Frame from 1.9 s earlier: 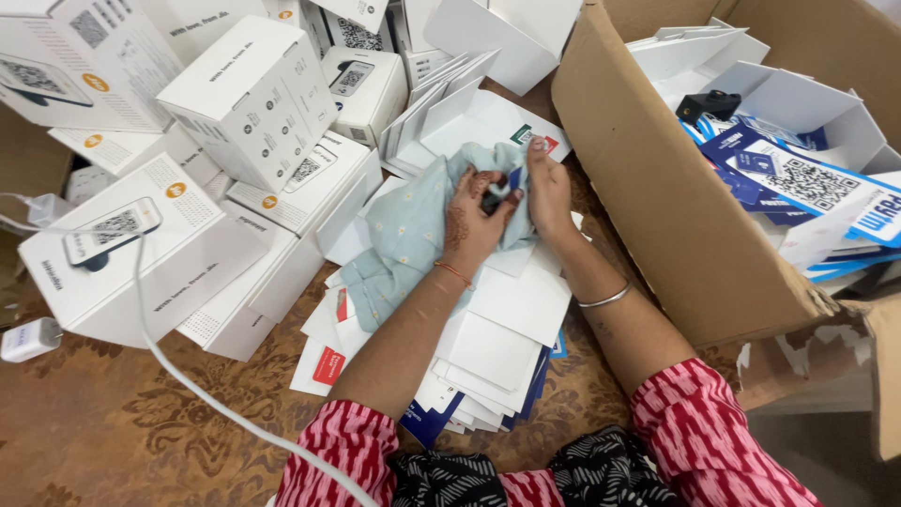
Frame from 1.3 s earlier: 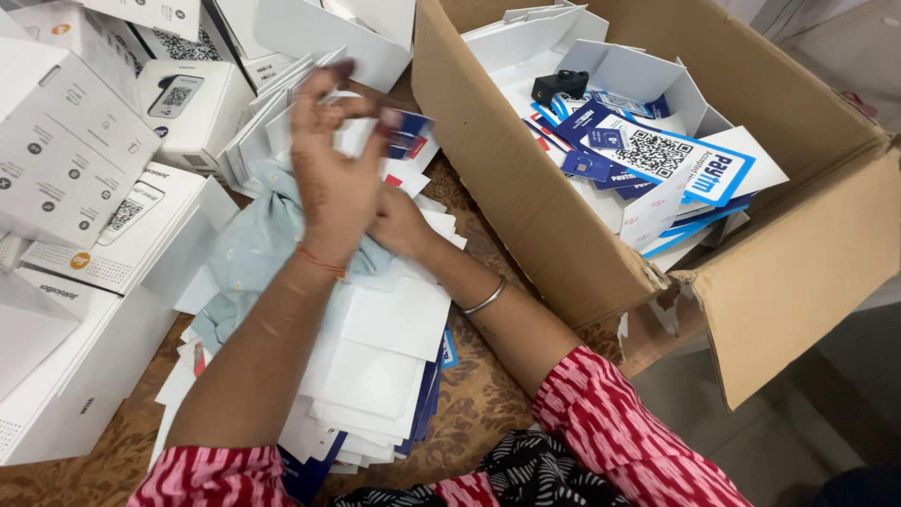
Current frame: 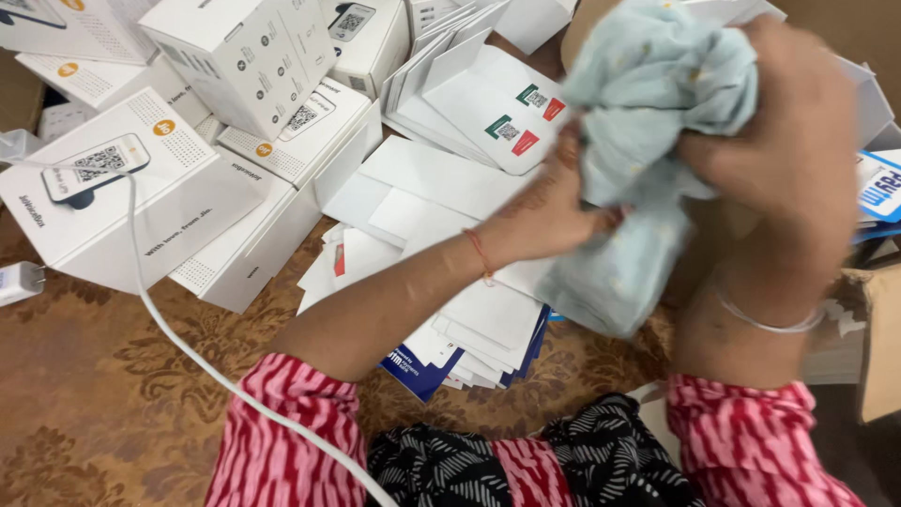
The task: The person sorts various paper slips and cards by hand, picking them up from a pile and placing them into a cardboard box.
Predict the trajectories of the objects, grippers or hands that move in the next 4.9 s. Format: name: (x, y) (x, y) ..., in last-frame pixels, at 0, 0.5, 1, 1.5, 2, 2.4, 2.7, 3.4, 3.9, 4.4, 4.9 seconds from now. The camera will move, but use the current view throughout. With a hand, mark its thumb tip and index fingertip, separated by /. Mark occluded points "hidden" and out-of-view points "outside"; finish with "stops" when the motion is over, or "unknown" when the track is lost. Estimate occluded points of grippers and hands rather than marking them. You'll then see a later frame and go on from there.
light blue cloth: (648, 148) (607, 279) (602, 240) (581, 261) (578, 272) (578, 267) (618, 227) (596, 203) (572, 225) (597, 232) (567, 203)
long white card strip: (448, 177) (448, 177) (448, 177) (429, 153) (419, 124) (451, 143) (502, 145) (507, 173) (481, 174) (520, 122) (484, 179)
left hand: (637, 209)/(583, 98) (455, 169)/(429, 133) (415, 165)/(388, 158) (411, 151)/(383, 130) (400, 128)/(408, 113) (377, 119)/(409, 113) (423, 141)/(441, 130) (437, 151)/(469, 144) (460, 161)/(479, 155) (467, 159)/(489, 115) (465, 224)/(513, 215)
right hand: (687, 138)/(694, 72) (538, 147)/(588, 115) (510, 139)/(539, 133) (490, 174)/(508, 151) (492, 211)/(490, 160) (525, 181)/(518, 147) (644, 69)/(689, 72) (585, 122)/(612, 86) (505, 159)/(515, 133) (602, 100)/(610, 94) (527, 135)/(531, 89)

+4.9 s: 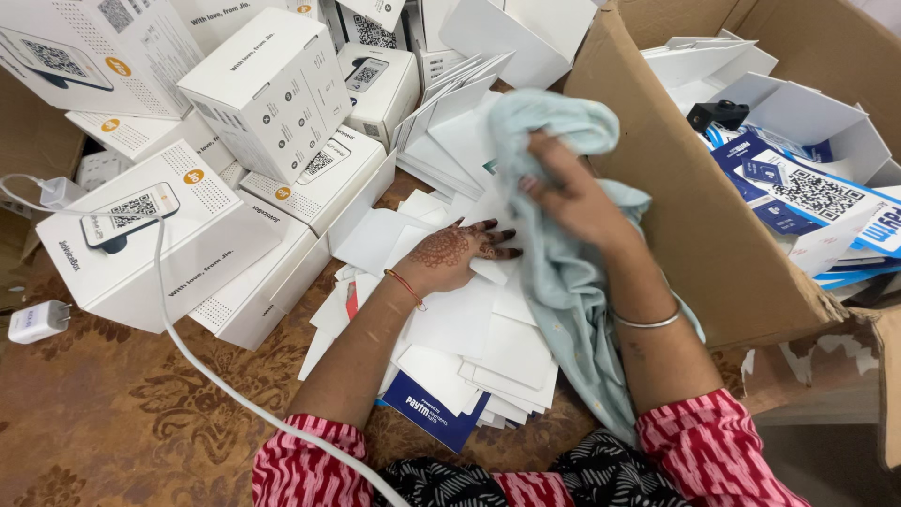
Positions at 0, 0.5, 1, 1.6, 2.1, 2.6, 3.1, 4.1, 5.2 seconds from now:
light blue cloth: (566, 246) (587, 259) (595, 287) (595, 287) (595, 287) (587, 265) (617, 287) (626, 305) (626, 305)
long white card strip: (486, 225) (486, 196) (518, 139) (770, 59) (741, 140) (741, 140) (741, 140) (748, 116) (702, 184)
left hand: (469, 266)/(515, 256) (437, 228)/(486, 223) (415, 156)/(419, 145) (734, 60)/(718, 68) (711, 48)/(654, 46) (444, 196)/(433, 179) (479, 224)/(461, 195) (730, 37)/(695, 64) (720, 11)/(667, 61)
right hand: (525, 184)/(527, 142) (557, 192)/(563, 179) (627, 111)/(630, 96) outside (850, 118)/outside (518, 227)/(532, 186) (554, 198)/(559, 175) (773, 167)/(790, 112) (716, 156)/(744, 115)

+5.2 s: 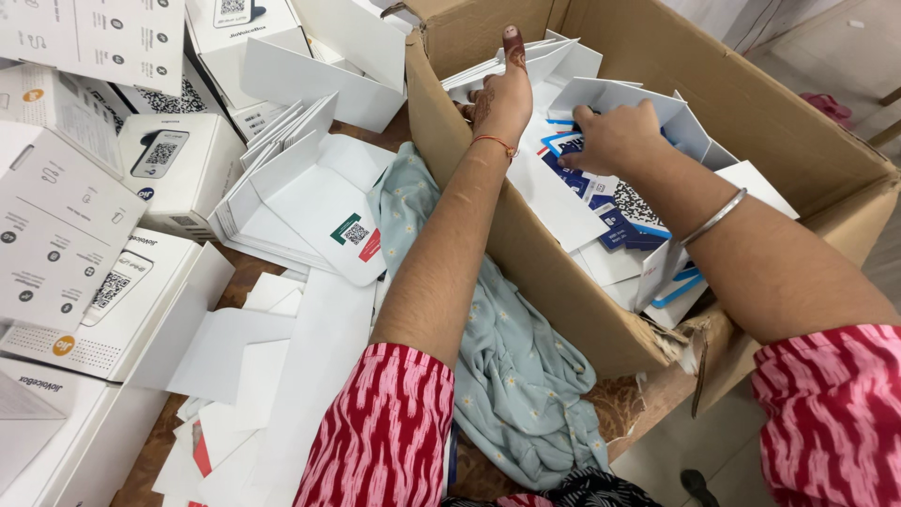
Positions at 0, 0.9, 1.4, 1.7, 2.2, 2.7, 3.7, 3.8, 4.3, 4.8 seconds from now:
light blue cloth: (514, 359) (514, 359) (514, 359) (473, 312) (475, 318) (476, 293) (454, 302) (458, 308) (471, 300) (444, 346)
folded white stand with green and red QR label: (331, 215) (331, 215) (331, 215) (331, 215) (334, 222) (372, 240) (299, 232) (297, 230) (322, 230) (357, 290)
left hand: (512, 30)/(488, 79) (484, 162)/(488, 145) (259, 279)/(255, 263) (270, 287)/(256, 262) (285, 193)/(264, 172) (267, 210)/(253, 205) (284, 264)/(277, 257) (277, 259)/(270, 252) (228, 220)/(215, 209) (319, 277)/(316, 275)
right hand: (556, 171)/(572, 122) (576, 147)/(578, 96) (374, 321)/(392, 266) (352, 272)/(389, 218) (404, 233)/(398, 217) (494, 174)/(516, 145) (341, 238)/(345, 203) (359, 222)/(364, 193) (459, 179)/(448, 161) (377, 272)/(364, 198)

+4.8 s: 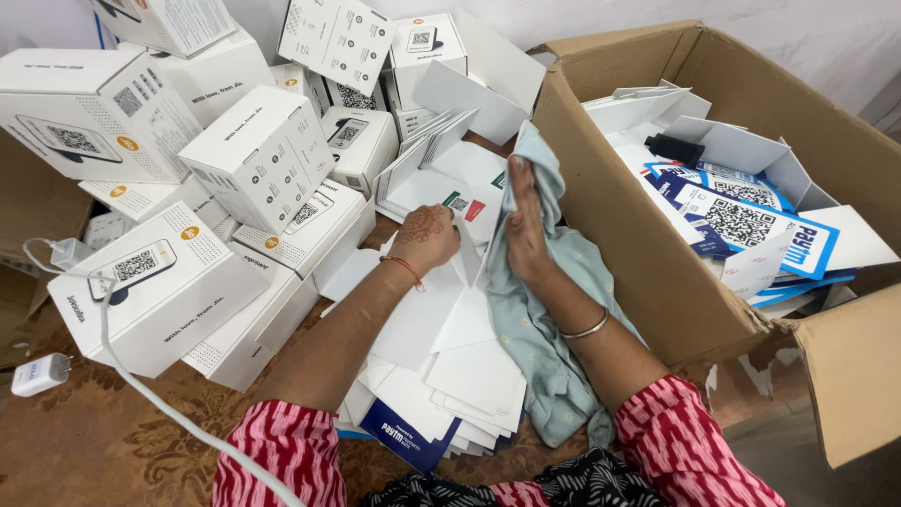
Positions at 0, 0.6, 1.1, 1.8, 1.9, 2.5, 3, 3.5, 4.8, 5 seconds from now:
light blue cloth: (549, 289) (594, 312) (594, 312) (594, 312) (594, 312) (594, 312) (594, 312) (594, 312) (592, 273) (594, 272)
folded white stand with green and red QR label: (472, 251) (506, 159) (713, 89) (675, 234) (679, 234) (683, 240) (664, 206) hidden hidden hidden
folded white stand with green and red QR label: hidden (457, 192) (457, 192) (457, 192) (457, 192) (457, 192) (457, 192) (457, 197) (483, 227) (476, 260)
left hand: (451, 229)/(446, 229) (421, 139)/(422, 91) (688, 72)/(695, 34) (662, 178)/(653, 174) (669, 178)/(655, 177) (675, 164)/(660, 170) (666, 160)/(674, 154) (413, 175)/(403, 144) (419, 182)/(406, 173) (414, 234)/(404, 215)
right hand: (516, 213)/(515, 162) (523, 192)/(569, 102) (700, 168)/(747, 75) (649, 230)/(645, 192) (652, 234)/(644, 195) (661, 235)/(663, 199) (653, 226)/(658, 181) (567, 197)/(582, 173) (633, 171)/(641, 148) (630, 164)/(633, 148)

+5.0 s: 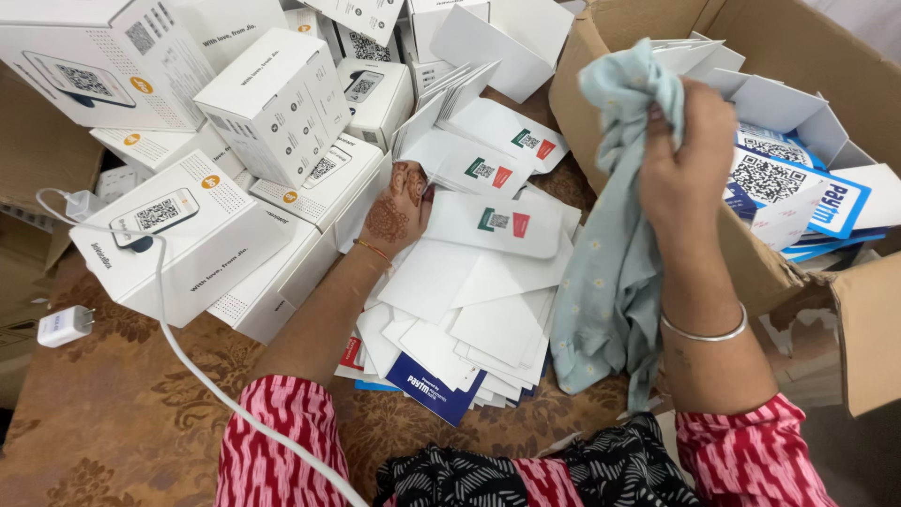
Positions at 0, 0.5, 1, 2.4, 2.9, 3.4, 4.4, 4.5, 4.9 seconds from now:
light blue cloth: (617, 225) (549, 272) (553, 256) (580, 255) (591, 249) (580, 242) (580, 263) (578, 262) (603, 278)
folded white stand with green and red QR label: (490, 223) (442, 191) (442, 184) (492, 160) (486, 169) (513, 137) (461, 97) (445, 97) (487, 53)
left hand: (428, 195)/(418, 175) (445, 197)/(450, 170) (440, 192)/(444, 171) (460, 137)/(480, 151) (494, 174)/(497, 178) (494, 151)/(504, 157) (377, 86)/(410, 59) (347, 76)/(384, 44) (387, 25)/outside
right hand: (658, 114)/(663, 96) (444, 269)/(433, 249) (456, 222)/(460, 197) (527, 175)/(544, 143) (509, 193)/(512, 157) (598, 107)/(581, 99) (487, 226)/(519, 177) (501, 240)/(525, 186) (544, 138)/(547, 79)

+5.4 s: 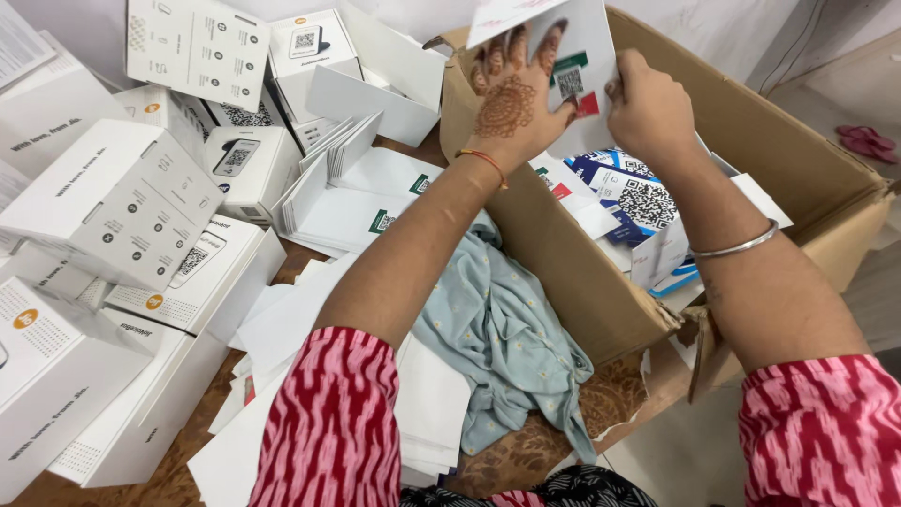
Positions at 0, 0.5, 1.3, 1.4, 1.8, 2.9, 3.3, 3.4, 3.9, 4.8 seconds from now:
light blue cloth: (500, 331) (500, 331) (500, 331) (500, 331) (500, 331) (500, 331) (483, 311) (491, 314) (485, 309) (477, 298)
folded white stand with green and red QR label: (563, 70) (611, 157) (577, 219) (573, 219) (568, 215) hidden hidden hidden hidden hidden
long white card strip: hidden hidden hidden hidden hidden (357, 280) (350, 282) (348, 279) (283, 240) (372, 280)
left hand: (573, 102)/(553, 20) (548, 151)/(539, 145) (549, 154)/(533, 137) (547, 154)/(534, 136) (556, 144)/(536, 130) (338, 323)/(317, 270) (326, 337)/(310, 272) (324, 330)/(302, 268) (246, 244)/(282, 251) (351, 243)/(386, 250)
right hand: (614, 84)/(620, 72) (649, 151)/(639, 152) (600, 258)/(550, 170) (597, 255)/(542, 171) (588, 244)/(534, 187) (453, 292)/(445, 251) (398, 260)/(417, 216) (416, 240)/(426, 213) (466, 208)/(474, 196) (403, 240)/(401, 216)

